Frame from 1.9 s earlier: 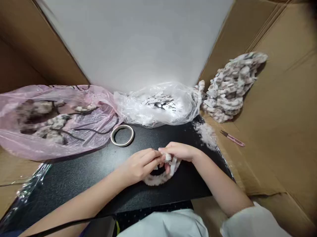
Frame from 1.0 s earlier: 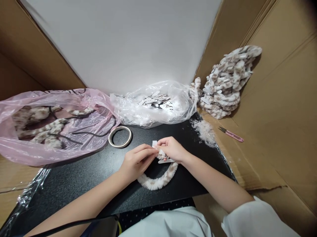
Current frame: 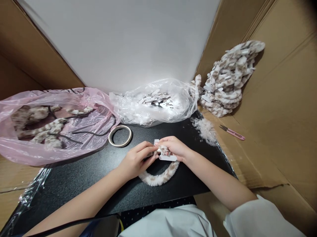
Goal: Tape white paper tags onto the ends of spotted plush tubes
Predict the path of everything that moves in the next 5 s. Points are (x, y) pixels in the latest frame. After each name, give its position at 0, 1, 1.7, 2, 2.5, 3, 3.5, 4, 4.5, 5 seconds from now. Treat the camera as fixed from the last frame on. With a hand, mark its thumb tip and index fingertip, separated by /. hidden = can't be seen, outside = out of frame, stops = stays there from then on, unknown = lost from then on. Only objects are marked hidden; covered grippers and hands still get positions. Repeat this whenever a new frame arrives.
left hand: (155, 155)/(160, 150) (155, 153)/(154, 157) (155, 149)/(150, 151) (154, 148)/(148, 149) (150, 146)/(146, 143) (152, 149)/(147, 143) (153, 149)/(146, 142) (152, 152)/(150, 148) (149, 150)/(151, 154) (154, 157)/(157, 161)
right hand: (151, 145)/(158, 147) (151, 147)/(157, 149) (151, 148)/(154, 150) (153, 149)/(151, 153) (154, 150)/(153, 155) (154, 149)/(155, 153) (154, 148)/(152, 147) (152, 147)/(154, 148) (156, 140)/(156, 145) (154, 147)/(158, 141)

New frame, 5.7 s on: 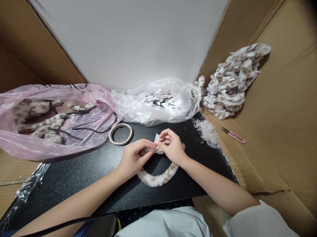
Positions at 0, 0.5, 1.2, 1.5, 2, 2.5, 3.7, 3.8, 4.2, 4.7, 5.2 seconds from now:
spotted plush tube with white tag: (157, 181) (158, 181) (157, 180) (157, 179) (156, 182) (155, 182) (153, 186) stops
left hand: (154, 150)/(156, 149) (155, 155)/(157, 157) (154, 148)/(153, 150) (152, 145)/(150, 146) (154, 145)/(152, 142) (152, 141)/(148, 146) (155, 152)/(154, 154) (156, 153)/(155, 155) (155, 150)/(150, 152) (155, 148)/(152, 152) (156, 153)/(154, 155)
right hand: (156, 143)/(161, 138) (156, 150)/(158, 142) (154, 146)/(159, 143) (154, 147)/(157, 138) (155, 148)/(156, 144) (155, 150)/(155, 148) (156, 148)/(164, 139) (155, 147)/(164, 140) (155, 150)/(155, 146) (153, 152)/(155, 153) (152, 151)/(160, 148)

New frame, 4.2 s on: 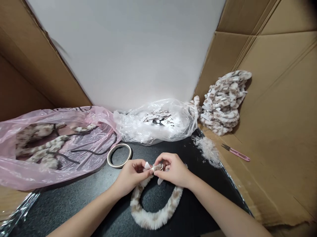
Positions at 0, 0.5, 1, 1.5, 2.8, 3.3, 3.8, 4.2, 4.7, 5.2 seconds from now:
spotted plush tube with white tag: (154, 221) (153, 217) (154, 221) (154, 219) (152, 215) (149, 225) (148, 233) (148, 224) (140, 222) (139, 217)
left hand: (155, 172)/(150, 175) (155, 170)/(152, 175) (156, 176)/(155, 179) (156, 176)/(155, 177) (151, 172)/(155, 174) (155, 172)/(155, 174) (155, 176)/(153, 180) (152, 172)/(154, 174) (155, 166)/(153, 179) (153, 163)/(156, 165)
right hand: (155, 173)/(156, 168) (153, 174)/(155, 177) (152, 174)/(160, 170) (156, 170)/(159, 168) (153, 166)/(159, 167) (151, 169)/(157, 169) (149, 170)/(156, 171) (159, 155)/(158, 160) (165, 156)/(163, 153) (159, 166)/(159, 167)

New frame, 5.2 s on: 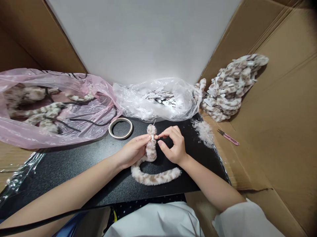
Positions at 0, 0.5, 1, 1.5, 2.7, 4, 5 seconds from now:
spotted plush tube with white tag: (141, 176) (142, 179) (149, 172) (173, 158) (170, 158) (173, 164) (175, 166)
pink thread snips: (229, 138) (229, 138) (229, 138) (229, 138) (169, 139) (164, 143) (164, 144)
left hand: (155, 137)/(157, 139) (155, 141)/(157, 140) (145, 133)/(136, 119) (155, 141)/(153, 146) (156, 146)/(157, 146) (157, 146)/(160, 150) (158, 145)/(161, 149)
right hand: (161, 140)/(160, 141) (162, 140)/(158, 135) (159, 137)/(157, 142) (165, 131)/(164, 127) (170, 139)/(167, 141) (162, 144)/(161, 146) (162, 144)/(162, 147)

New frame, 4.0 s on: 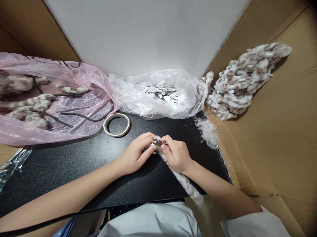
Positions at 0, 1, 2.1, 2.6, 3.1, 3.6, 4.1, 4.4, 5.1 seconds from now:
spotted plush tube with white tag: (173, 167) (175, 169) (171, 164) (168, 163) (162, 135) (199, 116) (162, 153) (172, 128) (154, 145)
pink thread snips: (163, 144) (164, 144) (205, 127) (230, 134) (235, 139) stops
left hand: (156, 146)/(159, 151) (157, 146)/(160, 150) (154, 143)/(155, 144) (145, 126)/(143, 137) (125, 127)/(119, 134) (129, 131)/(133, 130) (149, 135)/(143, 128) (130, 119)/(126, 116) (148, 134)/(142, 127)
right hand: (161, 145)/(160, 146) (162, 144)/(161, 147) (206, 122)/(199, 123) (218, 131)/(220, 125) (202, 144)/(194, 151) (283, 105)/(260, 110) (169, 125)/(168, 133) (226, 109)/(224, 116) (162, 138)/(162, 143)

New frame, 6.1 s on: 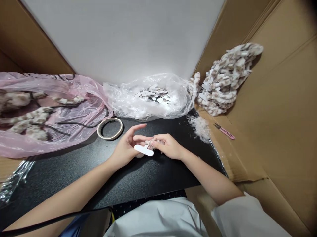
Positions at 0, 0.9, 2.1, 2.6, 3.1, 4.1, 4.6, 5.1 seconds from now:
spotted plush tube with white tag: (150, 145) (150, 140) (148, 144) (148, 142) (146, 149) (143, 153) (150, 144) (145, 145)
left hand: (151, 148)/(145, 126) (147, 140)/(146, 139) (149, 146)/(151, 144) (148, 147)/(144, 142) (148, 154)/(149, 157) (151, 152)/(149, 141) (150, 152)/(151, 148) (116, 136)/(113, 138)
right hand: (149, 143)/(148, 148) (157, 140)/(156, 138) (152, 142)/(156, 140) (154, 141)/(154, 141) (150, 148)/(150, 147) (152, 145)/(154, 147) (155, 147)/(156, 149) (160, 147)/(157, 144)

